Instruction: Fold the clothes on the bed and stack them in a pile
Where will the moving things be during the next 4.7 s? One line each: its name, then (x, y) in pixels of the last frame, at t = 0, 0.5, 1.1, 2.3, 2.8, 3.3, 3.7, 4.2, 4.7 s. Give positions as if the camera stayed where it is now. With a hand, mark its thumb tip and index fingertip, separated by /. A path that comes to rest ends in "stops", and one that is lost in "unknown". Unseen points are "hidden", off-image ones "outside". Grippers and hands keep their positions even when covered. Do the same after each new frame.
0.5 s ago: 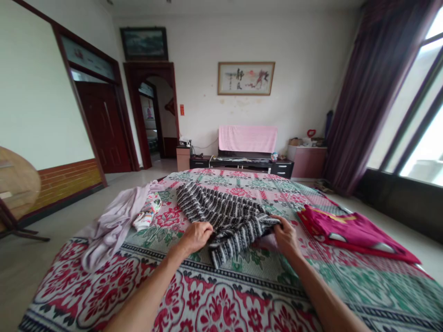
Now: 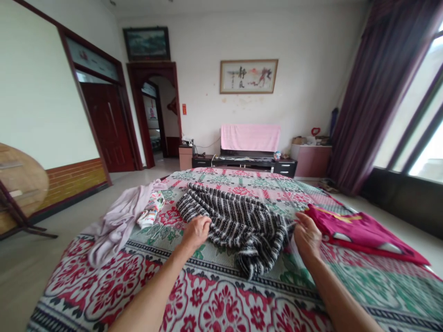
black and white striped sweater: (235, 222) (233, 219) (232, 217) (232, 219) (233, 222) (233, 222) (233, 218) (234, 217) (230, 215)
left hand: (208, 222)/(212, 223) (178, 214)/(180, 204) (176, 207)/(177, 207) (168, 223)/(172, 217) (168, 228)/(173, 228) (168, 237)/(175, 228) (171, 228)/(175, 228) (175, 231)/(176, 229) (166, 217)/(165, 218)
right hand: (296, 225)/(293, 214) (241, 250)/(236, 240) (256, 249)/(240, 239) (242, 245)/(238, 244) (246, 247)/(247, 254) (244, 245)/(241, 249) (246, 235)/(243, 237) (247, 240)/(242, 238) (277, 244)/(267, 235)

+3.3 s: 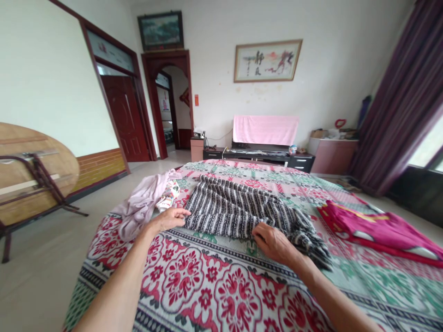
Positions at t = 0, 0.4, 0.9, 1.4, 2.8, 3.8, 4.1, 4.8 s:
black and white striped sweater: (246, 212) (247, 209) (248, 208) (244, 206) (251, 202) (242, 227) (239, 225) (248, 218)
left hand: (185, 222)/(191, 214) (187, 214)/(191, 214) (191, 217)/(192, 215) (183, 204)/(182, 204) (193, 194)/(192, 194) (196, 209)/(193, 202) (196, 211)/(196, 209) (217, 175)/(219, 175)
right hand: (258, 235)/(254, 238) (260, 226)/(256, 227) (260, 230)/(255, 229) (291, 237)/(280, 227) (312, 216)/(311, 216) (299, 213)/(299, 215) (286, 215)/(285, 217) (273, 178)/(267, 178)

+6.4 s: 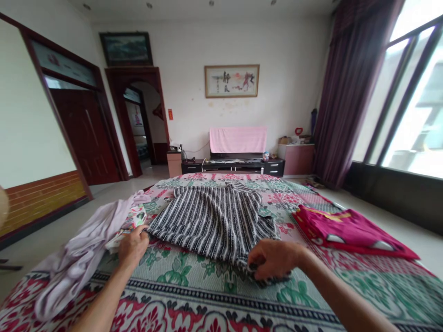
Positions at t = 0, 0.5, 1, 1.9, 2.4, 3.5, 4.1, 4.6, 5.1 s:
left hand: (143, 234)/(148, 229) (167, 229)/(168, 226) (173, 234)/(172, 232) (202, 246)/(211, 235) (237, 276)/(258, 266) (211, 237)/(223, 232) (150, 225)/(148, 226) (148, 220)/(147, 221) (152, 221)/(149, 220)
right hand: (261, 279)/(256, 280) (268, 218)/(273, 219) (287, 212)/(287, 211) (284, 236)/(276, 237) (283, 233)/(277, 226) (275, 223)/(271, 219) (239, 256)/(244, 263) (249, 264)/(233, 261) (239, 263)/(234, 262)

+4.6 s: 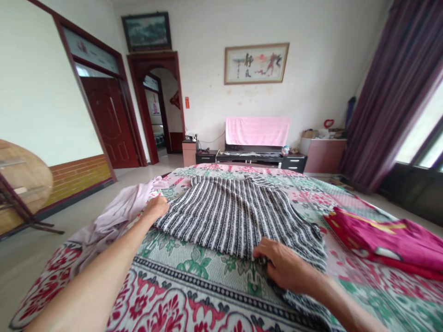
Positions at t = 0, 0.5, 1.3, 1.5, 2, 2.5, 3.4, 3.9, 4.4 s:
black and white striped sweater: (239, 219) (238, 220) (239, 221) (241, 222) (240, 223) (241, 222) (242, 223) (244, 227) (241, 225)
left hand: (166, 206)/(166, 207) (170, 208)/(168, 206) (154, 222)/(155, 218) (163, 221)/(165, 218) (179, 226)/(183, 222) (268, 272)/(282, 254) (302, 299)/(306, 283) (282, 300)/(312, 285) (175, 209)/(174, 211)
right hand: (276, 267)/(257, 261) (264, 264)/(257, 262) (278, 266)/(260, 263) (283, 268)/(263, 270) (308, 225)/(315, 218) (317, 223)/(315, 215) (324, 222)/(317, 215) (324, 230)/(316, 225) (287, 233)/(283, 233)

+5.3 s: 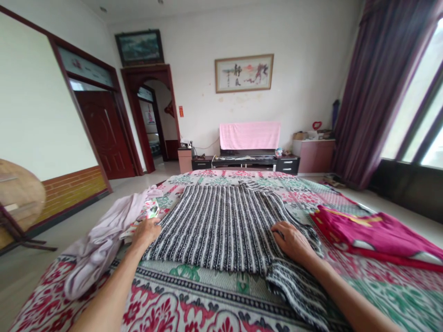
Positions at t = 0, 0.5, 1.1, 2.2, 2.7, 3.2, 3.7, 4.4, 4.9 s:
left hand: (158, 225)/(159, 221) (152, 244)/(156, 227) (153, 235)/(155, 235) (250, 279)/(262, 256) (274, 245)/(270, 251) (264, 239)/(265, 245) (275, 267)/(282, 252) outside/(319, 299) (312, 305)/(323, 306)
right hand: (275, 232)/(271, 232) (276, 233)/(271, 232) (267, 240)/(262, 238) (291, 248)/(289, 253) (295, 242)/(291, 248) (304, 275)/(280, 232) (318, 255)/(306, 258) (314, 238)/(317, 244) (314, 235)/(308, 224)

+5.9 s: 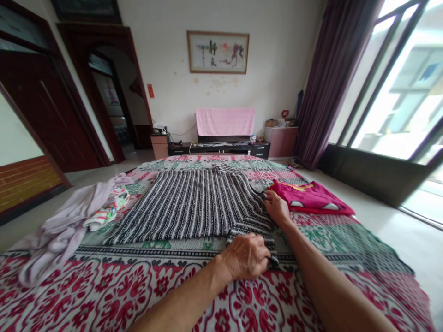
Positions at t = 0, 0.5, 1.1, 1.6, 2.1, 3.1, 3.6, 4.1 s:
black and white striped sweater: (199, 205) (199, 207) (200, 205) (203, 205) (203, 204) (202, 192) stops
left hand: (267, 260)/(263, 261) (245, 222)/(247, 219) (216, 237)/(215, 223) (129, 243)/(138, 234) (117, 242)/(135, 234) (143, 197)/(145, 192) (139, 199)/(138, 195) (138, 206)/(136, 203)
right hand: (267, 201)/(265, 193) (262, 199)/(256, 194) (254, 206)/(252, 201) (246, 248)/(241, 236) (249, 242)/(237, 237) (240, 186)/(238, 187) (249, 184)/(249, 184) (253, 191)/(255, 198)

